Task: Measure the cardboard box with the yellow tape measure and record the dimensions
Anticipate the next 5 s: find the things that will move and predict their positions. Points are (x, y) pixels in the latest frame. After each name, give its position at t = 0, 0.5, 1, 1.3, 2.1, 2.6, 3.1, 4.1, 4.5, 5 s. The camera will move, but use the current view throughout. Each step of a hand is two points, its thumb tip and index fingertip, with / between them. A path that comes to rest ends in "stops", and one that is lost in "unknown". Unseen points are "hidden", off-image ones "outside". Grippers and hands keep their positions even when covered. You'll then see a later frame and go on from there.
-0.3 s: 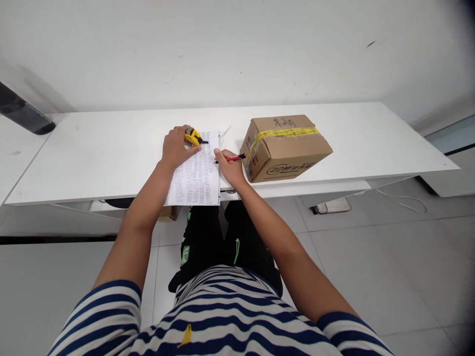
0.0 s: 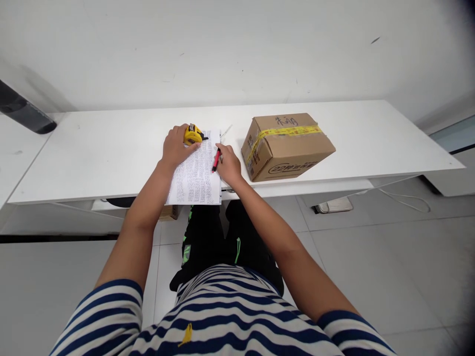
yellow tape measure: (193, 134) (194, 135) (197, 142) (197, 141) (194, 139) (197, 137) (200, 137) (203, 142) (231, 184) (316, 181)
red and black pen: (217, 159) (194, 150) stops
left hand: (202, 145)/(190, 127) (195, 146)/(191, 131) (185, 137)/(186, 134) (189, 135)/(190, 138) (185, 127)/(187, 131) (184, 130)/(177, 127) (187, 131)/(181, 133) (179, 134)/(172, 130) (231, 193)/(216, 189) (304, 164)/(284, 194)
right hand: (218, 156)/(214, 145) (206, 145)/(211, 127) (200, 148)/(197, 136) (200, 149)/(196, 136) (202, 150)/(191, 135) (205, 148)/(195, 132) (207, 149)/(197, 132) (203, 146)/(200, 134) (220, 194)/(216, 179) (329, 189)/(330, 163)

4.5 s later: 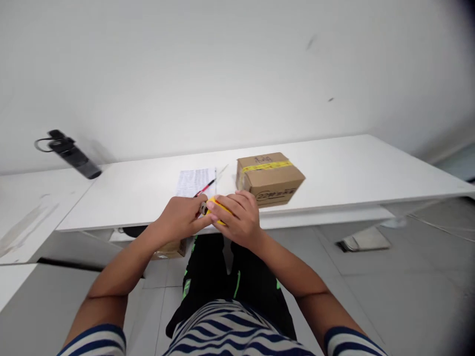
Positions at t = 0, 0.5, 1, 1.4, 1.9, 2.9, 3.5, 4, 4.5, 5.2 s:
yellow tape measure: (217, 210) (284, 206) (350, 154) (314, 150) (323, 175) (287, 184) (314, 206) (320, 198) (286, 231) (361, 204)
left hand: (217, 217)/(204, 213) (269, 193)/(265, 219) (254, 160)/(235, 176) (255, 165)/(241, 178) (238, 143)/(232, 148) (275, 145)/(265, 150) (283, 185)/(275, 160) (250, 200)/(241, 176) (269, 210)/(253, 217) (237, 148)/(232, 155)
right hand: (211, 218)/(204, 205) (291, 212)/(293, 192) (339, 149)/(352, 136) (309, 145)/(311, 141) (311, 176)/(325, 159) (277, 183)/(291, 173) (306, 204)/(333, 203) (331, 198)/(338, 199) (282, 255)/(295, 220) (365, 202)/(404, 198)

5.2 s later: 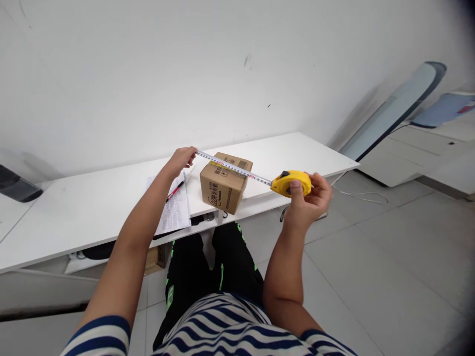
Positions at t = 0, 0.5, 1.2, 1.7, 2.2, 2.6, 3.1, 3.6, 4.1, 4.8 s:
yellow tape measure: (292, 184) (272, 176) (253, 146) (198, 248) (139, 218) (163, 174) (172, 179) (181, 182) stops
red and black pen: (175, 191) (175, 191) (175, 191) (175, 191) (175, 191) (179, 187) (198, 187) (201, 190) (197, 189) (193, 188)
left hand: (199, 152)/(195, 158) (222, 164)/(210, 168) (198, 148)/(193, 157) (184, 258)/(199, 258) (153, 222)/(166, 208) (177, 178)/(163, 173) (185, 188)/(173, 178) (190, 192)/(179, 180) stops
right hand: (292, 181)/(314, 175) (272, 174)/(280, 167) (258, 143)/(258, 131) (198, 254)/(201, 236) (179, 205)/(172, 195) (187, 187)/(186, 186) (198, 188)/(199, 184) (192, 194)/(194, 195) (192, 195)/(197, 199) (193, 195)/(198, 199)

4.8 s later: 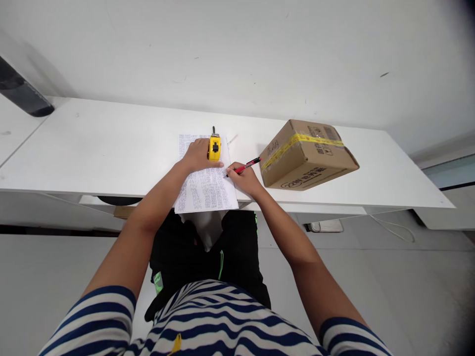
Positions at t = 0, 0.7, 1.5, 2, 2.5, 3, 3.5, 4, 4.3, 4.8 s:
yellow tape measure: (215, 148) (215, 149) (215, 148) (214, 148) (229, 152) (262, 161) (311, 234) (408, 269) (432, 195) outside
cardboard box with yellow tape: (307, 155) (307, 155) (307, 155) (307, 155) (307, 155) (307, 155) (307, 155) (302, 174) (288, 176) (288, 176)
right hand: (227, 170)/(230, 176) (229, 169)/(232, 176) (231, 168)/(233, 175) (230, 168)/(233, 174) (226, 165)/(225, 146) (229, 173)/(266, 146) (317, 239)/(312, 228) (427, 287)/(386, 244) (402, 212)/(403, 170) (415, 208)/(450, 186)

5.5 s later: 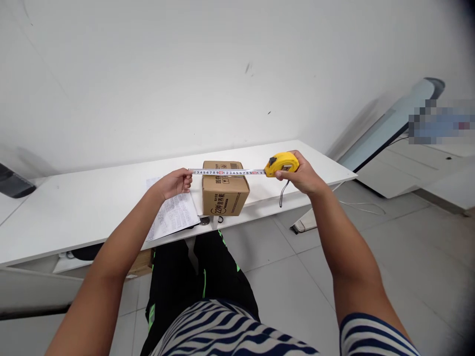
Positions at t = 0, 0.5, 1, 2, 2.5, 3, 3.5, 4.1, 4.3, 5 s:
yellow tape measure: (282, 164) (282, 165) (292, 168) (286, 170) (271, 169) (264, 166) (263, 166) (262, 167) (264, 167) (262, 176)
right hand: (273, 174)/(283, 160) (274, 175)/(281, 163) (285, 176)/(292, 163) (278, 179)/(286, 166) (262, 177)/(271, 164) (256, 176)/(265, 162) (254, 176)/(263, 162) (255, 177)/(262, 163) (255, 176)/(262, 163) (249, 184)/(267, 173)

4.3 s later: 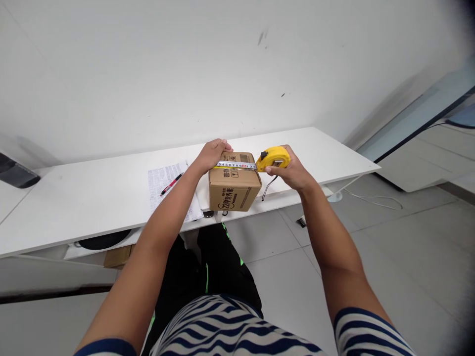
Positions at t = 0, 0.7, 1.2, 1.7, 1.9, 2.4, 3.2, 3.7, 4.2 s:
yellow tape measure: (273, 159) (272, 171) (275, 178) (275, 177) (272, 175) (273, 176) (269, 188) (247, 176) (246, 178)
cardboard box with yellow tape: (234, 183) (228, 184) (227, 185) (226, 185) (226, 184) (227, 185) (217, 190) (200, 199) (203, 198)
left hand: (227, 140)/(230, 152) (199, 147)/(207, 159) (215, 163)/(212, 155) (216, 162)/(216, 154) (217, 162)/(216, 154) (218, 162)/(217, 155) (190, 174)/(195, 185) (168, 164)/(193, 173) (191, 172)/(193, 169)
right hand: (263, 170)/(272, 155) (257, 179)/(278, 166) (257, 183)/(282, 173) (258, 183)/(282, 171) (254, 181)/(279, 169) (254, 182)/(279, 170) (259, 193)/(268, 179) (234, 189)/(250, 170) (234, 189)/(250, 172)

